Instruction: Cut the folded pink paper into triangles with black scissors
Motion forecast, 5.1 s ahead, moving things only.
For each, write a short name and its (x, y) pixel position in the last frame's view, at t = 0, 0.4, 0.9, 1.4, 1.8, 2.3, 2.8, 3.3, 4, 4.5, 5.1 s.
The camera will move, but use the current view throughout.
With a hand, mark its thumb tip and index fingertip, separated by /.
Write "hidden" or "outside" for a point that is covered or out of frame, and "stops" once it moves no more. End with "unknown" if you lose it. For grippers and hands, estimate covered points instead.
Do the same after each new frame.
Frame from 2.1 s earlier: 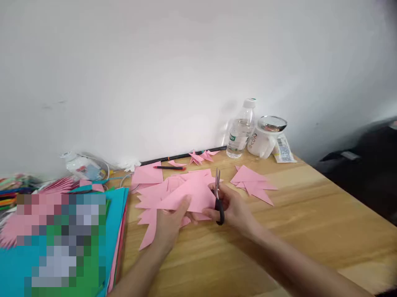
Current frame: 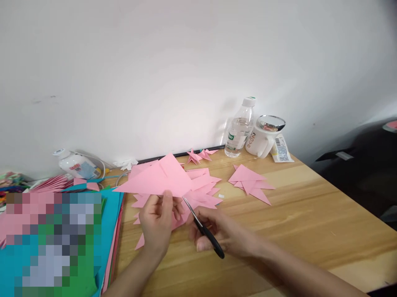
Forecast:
black-handled scissors: (202, 227) (206, 216) (207, 213) (206, 214) (206, 214) (206, 215) (206, 214) (206, 213) (206, 211) (206, 211) (211, 202)
folded pink paper triangle: (161, 179) (180, 172) (182, 172) (183, 173) (183, 173) (183, 173) (183, 173) (182, 173) (181, 173) (181, 173) (196, 162)
left hand: (172, 192)/(177, 202) (190, 187)/(189, 198) (191, 185)/(190, 197) (192, 186)/(191, 196) (191, 186)/(192, 197) (192, 185)/(191, 196) (191, 186)/(191, 198) (191, 186)/(191, 197) (191, 185)/(190, 197) (191, 185)/(190, 196) (183, 194)/(186, 196)
right hand: (198, 252)/(196, 235) (202, 234)/(198, 223) (201, 227)/(199, 218) (197, 227)/(198, 214) (196, 226)/(200, 217) (196, 230)/(199, 217) (195, 229)/(199, 217) (194, 226)/(203, 218) (194, 223)/(203, 217) (194, 224)/(205, 218) (199, 208)/(203, 203)

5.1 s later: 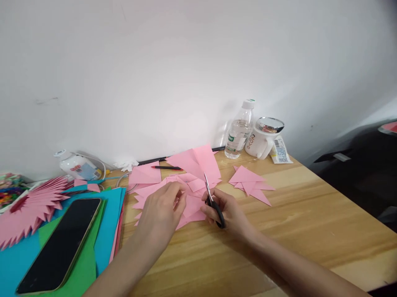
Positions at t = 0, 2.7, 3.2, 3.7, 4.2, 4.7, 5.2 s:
black-handled scissors: (212, 202) (214, 209) (215, 209) (215, 207) (215, 208) (209, 215) (208, 215)
folded pink paper triangle: (197, 163) (197, 163) (197, 163) (198, 162) (199, 163) (189, 172) (190, 175)
right hand: (200, 209)/(205, 204) (202, 217)/(206, 210) (201, 218)/(206, 210) (202, 217)/(206, 210) (201, 216)/(206, 210) (195, 227)/(204, 217) (195, 230)/(199, 216)

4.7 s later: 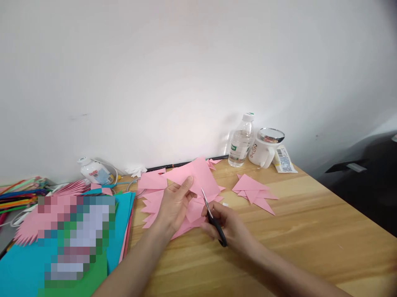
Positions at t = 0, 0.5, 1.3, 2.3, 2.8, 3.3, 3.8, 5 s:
left hand: (194, 178)/(194, 185) (198, 185)/(198, 198) (201, 187)/(205, 207) (201, 189)/(204, 205) (204, 191)/(205, 206) (201, 188)/(203, 198) (199, 189)/(202, 199) (203, 192)/(205, 205)

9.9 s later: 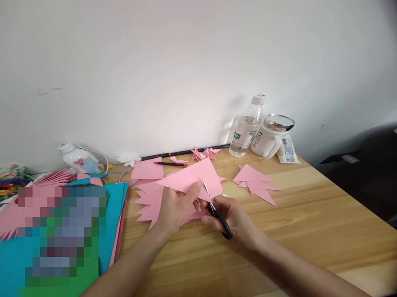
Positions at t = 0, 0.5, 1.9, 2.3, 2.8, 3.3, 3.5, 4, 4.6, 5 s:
folded pink paper triangle: (192, 178) (192, 179) (193, 182) (193, 181) (193, 182) (193, 182) (193, 182) (193, 186) stops
left hand: (203, 184)/(205, 194) (203, 185)/(203, 195) (202, 185)/(205, 199) (201, 185)/(205, 199) (201, 185)/(204, 200) (200, 183)/(200, 199) (199, 183)/(200, 201) (200, 185)/(203, 204) stops
right hand: (202, 224)/(206, 215) (203, 224)/(207, 217) (202, 226)/(207, 219) (201, 225)/(206, 217) (200, 225)/(207, 218) (201, 223)/(207, 208) (200, 223)/(208, 209) (203, 222)/(206, 213) (203, 218)/(203, 206) (203, 218)/(202, 206)

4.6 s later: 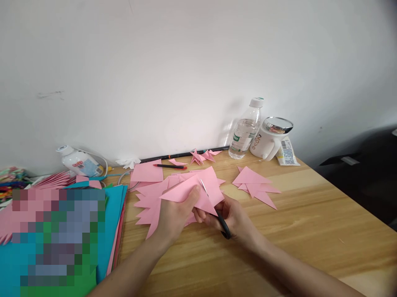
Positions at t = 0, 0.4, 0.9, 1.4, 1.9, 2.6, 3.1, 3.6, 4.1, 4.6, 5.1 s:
black-handled scissors: (216, 210) (216, 210) (216, 211) (214, 211) (214, 208) (215, 206) (215, 206) (216, 205) (218, 197) (211, 209) (216, 214)
folded pink paper triangle: (194, 190) (194, 190) (194, 190) (193, 191) (194, 193) (197, 196) (197, 196) (197, 196) (178, 180) (180, 177) (170, 172)
small pink paper piece: hidden hidden hidden hidden hidden hidden hidden hidden (225, 185) (220, 204) (221, 205)
left hand: (200, 188)/(202, 210) (201, 189)/(202, 209) (204, 191)/(204, 211) (198, 184)/(198, 203) (197, 186)/(201, 208) (199, 189)/(197, 214) (200, 189)/(198, 213) (200, 189)/(193, 218) (180, 175)/(176, 200) (186, 176)/(183, 192) (173, 167)/(180, 178)
right hand: (202, 222)/(202, 209) (202, 222)/(201, 210) (202, 223)/(202, 210) (203, 227)/(208, 210) (202, 228)/(206, 216) (201, 222)/(202, 207) (203, 224)/(202, 207) (204, 223)/(214, 214) (208, 206)/(212, 197) (211, 214)/(207, 185) (210, 242)/(214, 172)

